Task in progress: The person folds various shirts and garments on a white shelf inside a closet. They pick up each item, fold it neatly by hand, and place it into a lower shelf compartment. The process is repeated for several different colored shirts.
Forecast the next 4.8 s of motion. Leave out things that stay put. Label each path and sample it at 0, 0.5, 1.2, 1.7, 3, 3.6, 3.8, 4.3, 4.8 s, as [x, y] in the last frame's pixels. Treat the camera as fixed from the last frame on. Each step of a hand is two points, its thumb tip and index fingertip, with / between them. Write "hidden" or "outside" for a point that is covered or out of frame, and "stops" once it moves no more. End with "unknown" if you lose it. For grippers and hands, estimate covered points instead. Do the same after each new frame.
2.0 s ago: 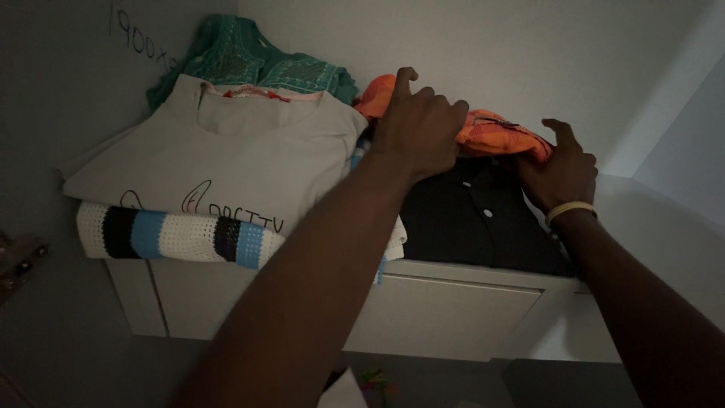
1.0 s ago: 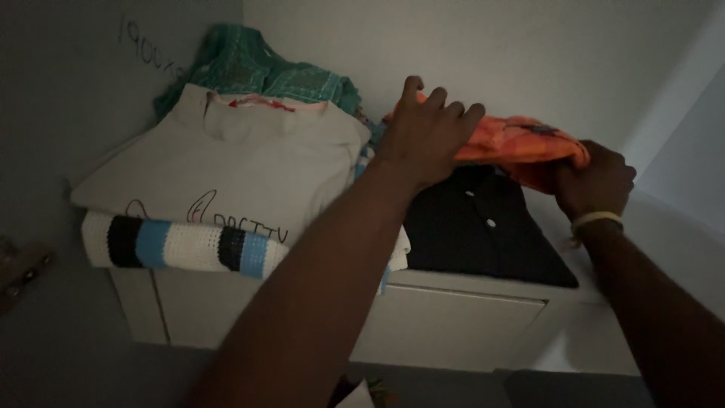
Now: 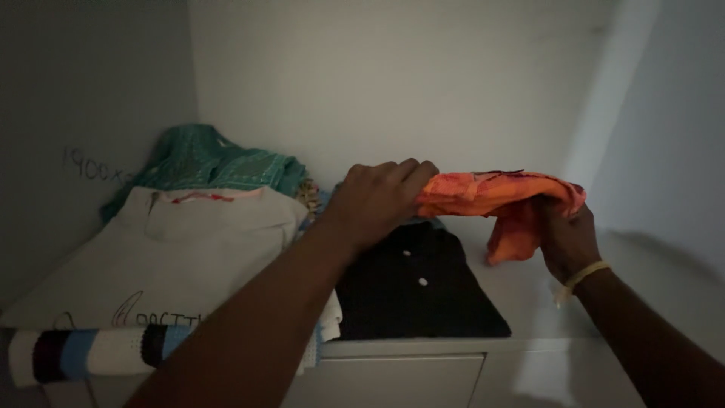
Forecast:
orange plaid shirt: [496, 195] [559, 190] [591, 260] [606, 270] [598, 257] [604, 270] [624, 267] [615, 272] [602, 262]
left hand: [416, 191]/[426, 171] [477, 168]/[489, 152] [563, 296]/[572, 285] [651, 337]/[578, 268] [586, 278]/[544, 253] [581, 280]/[580, 258] [583, 287]/[537, 242] [615, 339]/[601, 301] [527, 261]/[527, 245]
right hand: [544, 200]/[535, 195] [624, 180]/[615, 171] [696, 258]/[651, 248] [718, 254]/outside [583, 256]/[603, 259] [584, 264]/[590, 261] [557, 242]/[580, 266] [566, 260]/[556, 251] [564, 291]/[581, 255]

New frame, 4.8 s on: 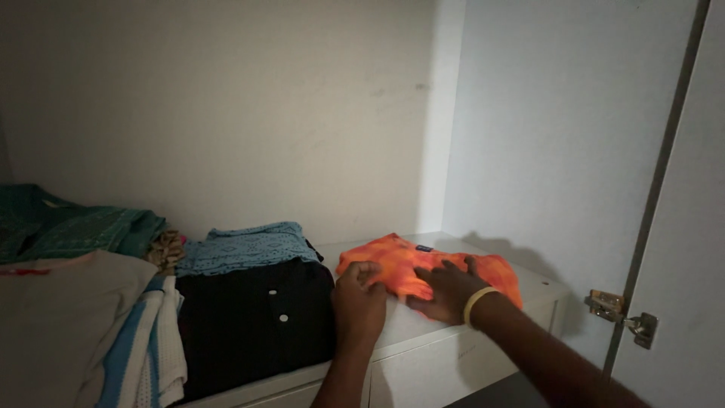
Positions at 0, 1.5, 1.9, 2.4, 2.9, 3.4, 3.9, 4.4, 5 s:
orange plaid shirt: [428, 274] [433, 297] [439, 295] [433, 295] [503, 343] outside outside outside outside
left hand: [376, 283]/[375, 270] [399, 282]/[374, 281] [419, 281]/[377, 270] [387, 264]/[379, 266] [464, 311]/[430, 289] outside/[506, 363] outside outside outside
right hand: [407, 303]/[421, 271] [454, 274]/[478, 281] [458, 255]/[453, 271] [468, 262]/[460, 276] [563, 316]/[545, 321] outside outside outside outside

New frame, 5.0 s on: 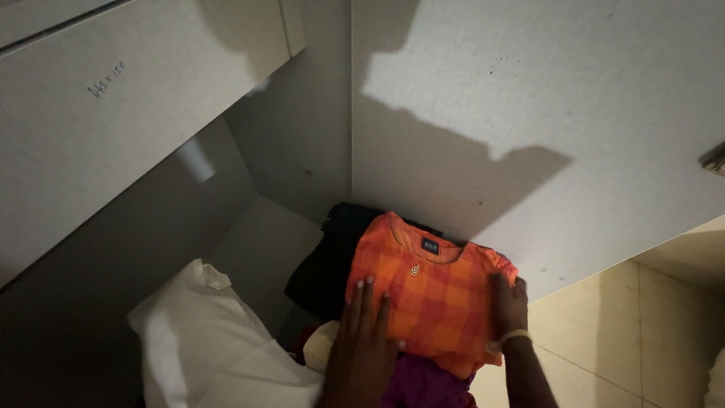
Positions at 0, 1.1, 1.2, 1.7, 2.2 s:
orange plaid shirt: [431, 297] [433, 280] [432, 283] [420, 296] [419, 290]
right hand: [499, 273]/[506, 277] [382, 259]/[396, 224] [382, 251]/[396, 217] [361, 278]/[387, 244] [406, 274]/[435, 247]

